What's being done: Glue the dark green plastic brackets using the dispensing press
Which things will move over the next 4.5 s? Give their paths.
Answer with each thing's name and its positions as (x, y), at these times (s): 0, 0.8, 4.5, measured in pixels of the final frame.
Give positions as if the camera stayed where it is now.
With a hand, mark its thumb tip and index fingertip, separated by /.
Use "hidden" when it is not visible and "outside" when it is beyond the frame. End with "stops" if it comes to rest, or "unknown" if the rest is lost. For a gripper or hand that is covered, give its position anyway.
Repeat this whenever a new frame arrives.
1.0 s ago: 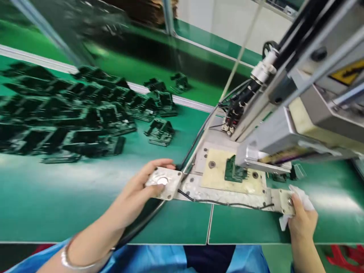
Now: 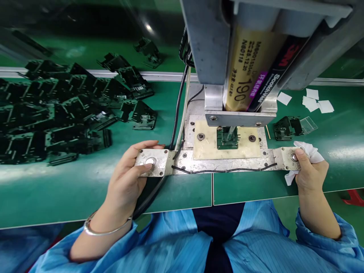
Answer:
white wiping cloth: (306, 154) (306, 155) (254, 126)
left hand: (156, 160)/(156, 142) (207, 157)/(196, 118) (141, 159)/(143, 151)
right hand: (295, 148)/(295, 149) (293, 149)/(294, 148) (228, 145)/(236, 134)

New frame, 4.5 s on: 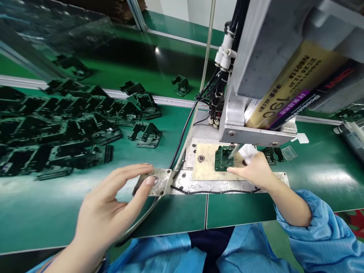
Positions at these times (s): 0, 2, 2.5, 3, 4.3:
white wiping cloth: (248, 152) (362, 208) (302, 177) (298, 172) (298, 175)
right hand: (225, 168)/(233, 157) (342, 193)/(336, 187) (303, 171)/(296, 170) (291, 169)/(286, 165) (290, 171)/(288, 172)

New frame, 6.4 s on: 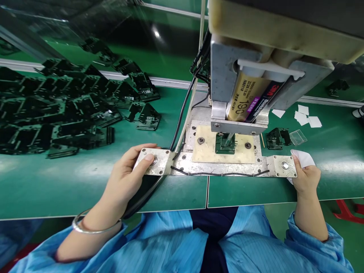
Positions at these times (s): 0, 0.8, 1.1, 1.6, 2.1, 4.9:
white wiping cloth: (303, 160) (302, 160) (302, 160) (301, 160) (301, 161) (312, 169)
dark green plastic bracket: (225, 143) (225, 143) (225, 143) (225, 143) (225, 143) (224, 158)
left hand: (156, 153)/(157, 147) (154, 153)/(156, 147) (154, 153)/(156, 147) (155, 153)/(156, 147) (197, 156)/(186, 121) (235, 160)/(228, 143)
right hand: (293, 156)/(297, 173) (292, 155)/(301, 177) (292, 155)/(302, 178) (291, 156)/(302, 177) (291, 155)/(301, 178) (302, 161)/(304, 160)

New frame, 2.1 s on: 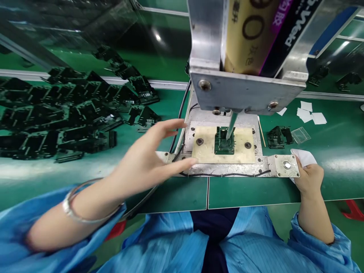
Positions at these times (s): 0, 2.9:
white wiping cloth: (304, 159) (316, 168)
dark green plastic bracket: (225, 141) (220, 158)
left hand: (195, 157)/(183, 122) (232, 161)/(226, 144)
right hand: (293, 154)/(304, 177) (304, 159)/(307, 158)

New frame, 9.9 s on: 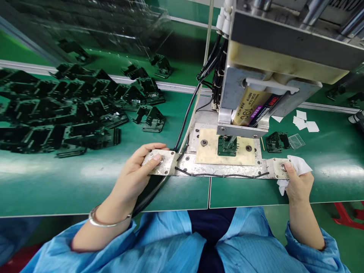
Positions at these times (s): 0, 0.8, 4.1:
white wiping cloth: (297, 167) (297, 167) (316, 162)
dark green plastic bracket: (150, 119) (150, 119) (226, 158)
left hand: (163, 153)/(164, 146) (165, 154)/(164, 146) (231, 161)/(229, 145)
right hand: (285, 161)/(287, 158) (285, 161)/(286, 159) (301, 158)/(301, 155)

